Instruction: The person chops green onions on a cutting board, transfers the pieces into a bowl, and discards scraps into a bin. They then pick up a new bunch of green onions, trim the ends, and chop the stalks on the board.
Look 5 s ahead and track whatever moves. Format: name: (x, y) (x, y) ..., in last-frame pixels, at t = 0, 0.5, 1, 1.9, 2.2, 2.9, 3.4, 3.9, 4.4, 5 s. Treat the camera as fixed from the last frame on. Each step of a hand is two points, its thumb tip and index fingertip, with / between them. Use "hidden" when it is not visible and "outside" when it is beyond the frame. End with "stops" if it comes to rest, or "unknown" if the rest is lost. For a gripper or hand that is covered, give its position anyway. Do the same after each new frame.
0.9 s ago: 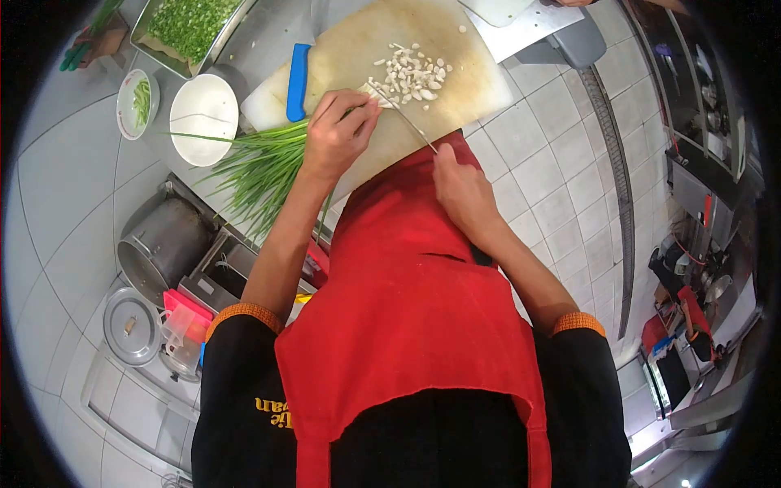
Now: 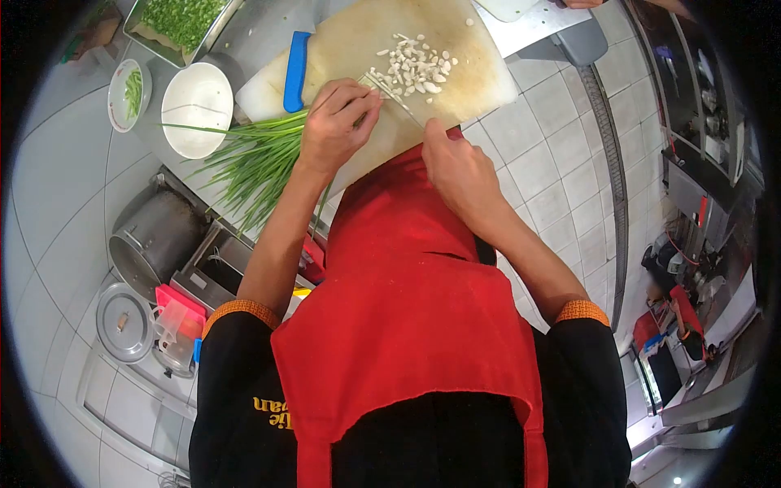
kitchen knife with thin steel blade: (402, 105) (424, 134) (408, 118) (407, 120) (389, 102) (406, 122) (402, 122) (398, 122) (405, 133) (385, 115)
left hand: (376, 102)/(376, 99) (375, 100)/(374, 98) (375, 103)/(372, 102) (373, 105)/(368, 104) (373, 104)/(369, 104) (371, 105)/(366, 107) stops
right hand: (428, 144)/(438, 143) (450, 176)/(459, 175) (432, 155)/(442, 154) (434, 162)/(444, 162) (415, 141)/(423, 139) (431, 163)/(440, 163) (426, 164)/(434, 162) (420, 161)/(430, 159) (430, 175)/(436, 172) (406, 151)/(413, 150)

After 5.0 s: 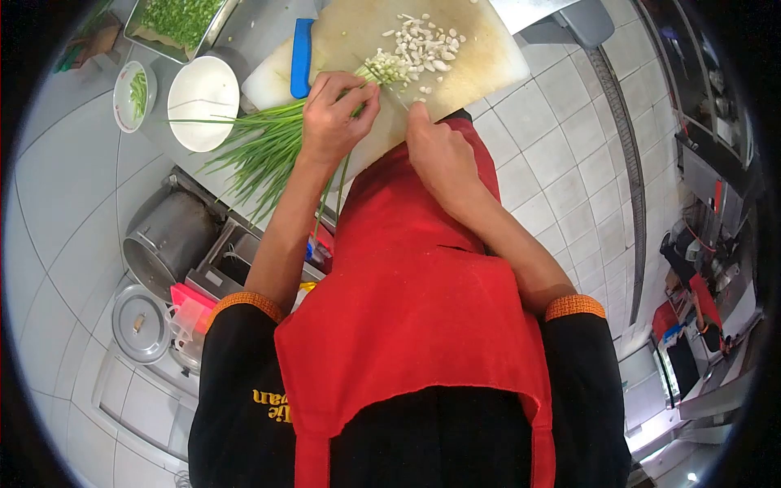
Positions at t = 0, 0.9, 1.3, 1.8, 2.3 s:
kitchen knife with thin steel blade: (395, 96) (398, 104) (404, 113) (394, 104) (396, 111)
right hand: (419, 132)/(426, 131) (419, 137)/(427, 135) (430, 157)/(440, 155) (421, 146)/(426, 143) (422, 155)/(431, 152)

